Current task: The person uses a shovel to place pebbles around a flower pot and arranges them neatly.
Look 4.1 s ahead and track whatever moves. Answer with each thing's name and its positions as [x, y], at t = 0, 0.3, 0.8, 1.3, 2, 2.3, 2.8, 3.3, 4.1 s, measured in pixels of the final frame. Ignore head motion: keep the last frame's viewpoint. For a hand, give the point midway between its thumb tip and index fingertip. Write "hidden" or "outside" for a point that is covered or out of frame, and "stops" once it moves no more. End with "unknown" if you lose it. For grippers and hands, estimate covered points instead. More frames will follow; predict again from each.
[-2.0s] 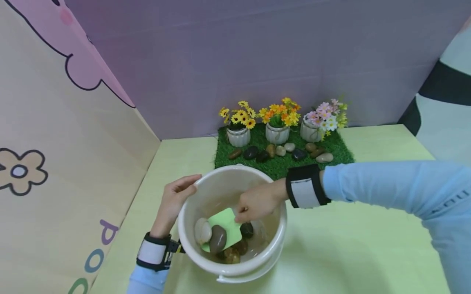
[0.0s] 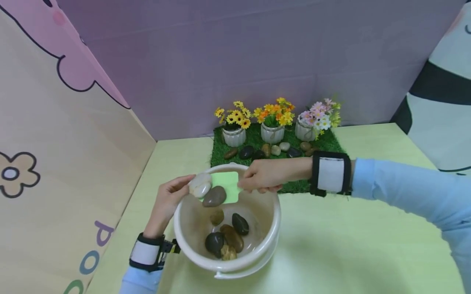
green shovel with wooden handle: [227, 186] [230, 172] [249, 145] [259, 140] [270, 144] stops
white pebble: [200, 185] [206, 169] [227, 140] [241, 136] [255, 140] [256, 143] [254, 142] [255, 142] [250, 141]
gray-brown oval pebble: [214, 197] [219, 180] [235, 151] [248, 144] [260, 147] stops
right hand: [241, 189] [247, 176] [267, 153] [273, 148] [281, 150] stops

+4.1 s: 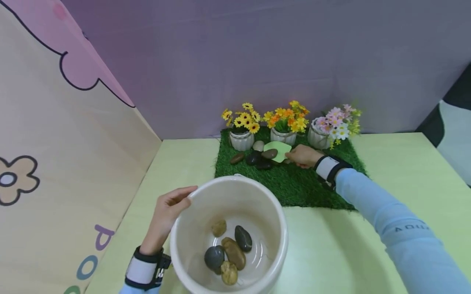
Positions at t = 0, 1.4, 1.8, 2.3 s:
green shovel with wooden handle: [279, 151] [272, 137] [275, 138] [282, 136]
right hand: [290, 159] [286, 146] [289, 143] [305, 147]

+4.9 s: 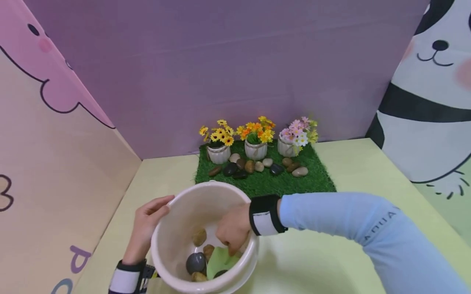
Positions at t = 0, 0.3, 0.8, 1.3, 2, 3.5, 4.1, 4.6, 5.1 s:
green shovel with wooden handle: [220, 261] [211, 258] [204, 251] [199, 240] [192, 221] [191, 226] [190, 225] [192, 217] [213, 192]
black oblong pebble: [221, 274] [204, 274] [194, 268] [185, 253] [173, 229] [171, 235] [171, 233] [171, 223] [198, 195]
right hand: [238, 250] [231, 246] [223, 239] [222, 234] [214, 225] [212, 229] [212, 229] [217, 221] [233, 198]

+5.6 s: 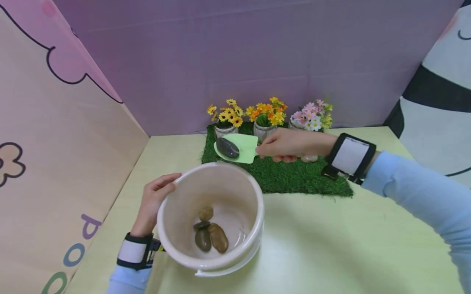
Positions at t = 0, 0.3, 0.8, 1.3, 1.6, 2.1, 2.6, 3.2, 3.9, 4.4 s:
green shovel with wooden handle: [243, 149] [260, 137] [296, 138] [301, 140] [303, 143] [305, 141] [275, 136] [221, 198] [213, 223] [207, 231]
black oblong pebble: [227, 148] [246, 135] [286, 135] [292, 139] [290, 141] [287, 144] stops
round dark gray pebble: [202, 225] [202, 225] [202, 225] [202, 225] [202, 225] [202, 225] [202, 225] [202, 225] [202, 225] [194, 238]
right hand: [261, 157] [280, 147] [308, 148] [313, 151] [314, 154] [317, 154] [294, 150] [236, 191] [229, 220] [226, 226]

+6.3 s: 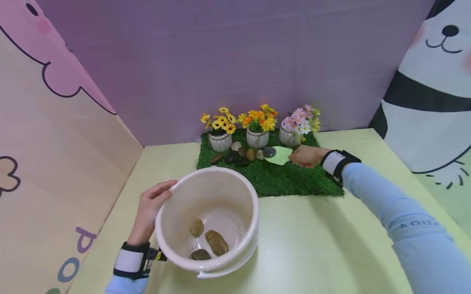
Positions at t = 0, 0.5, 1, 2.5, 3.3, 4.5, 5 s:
green shovel with wooden handle: [280, 155] [282, 154] [275, 147] [189, 131] [176, 157] [182, 157] [182, 157]
round dark gray pebble: [269, 152] [260, 163] stops
right hand: [294, 162] [296, 160] [288, 155] [235, 167] [289, 198] [295, 215] [289, 212]

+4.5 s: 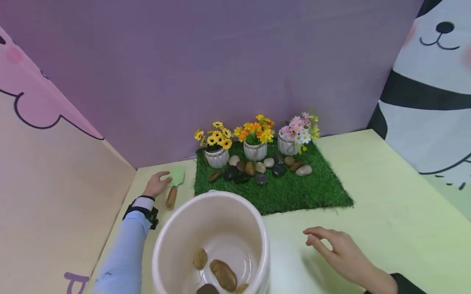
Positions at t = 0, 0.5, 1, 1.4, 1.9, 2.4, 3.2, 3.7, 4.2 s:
white plastic bucket: [210, 246] [210, 246] [210, 246] [209, 249] [253, 245] [325, 241] [411, 233] [435, 224] hidden
left hand: [170, 175] [175, 205] [179, 217] [182, 219] [218, 215] [280, 209] [357, 191] [378, 175] unknown
right hand: [307, 235] [301, 234] [272, 234] [255, 253] [305, 252] [390, 249] outside outside unknown

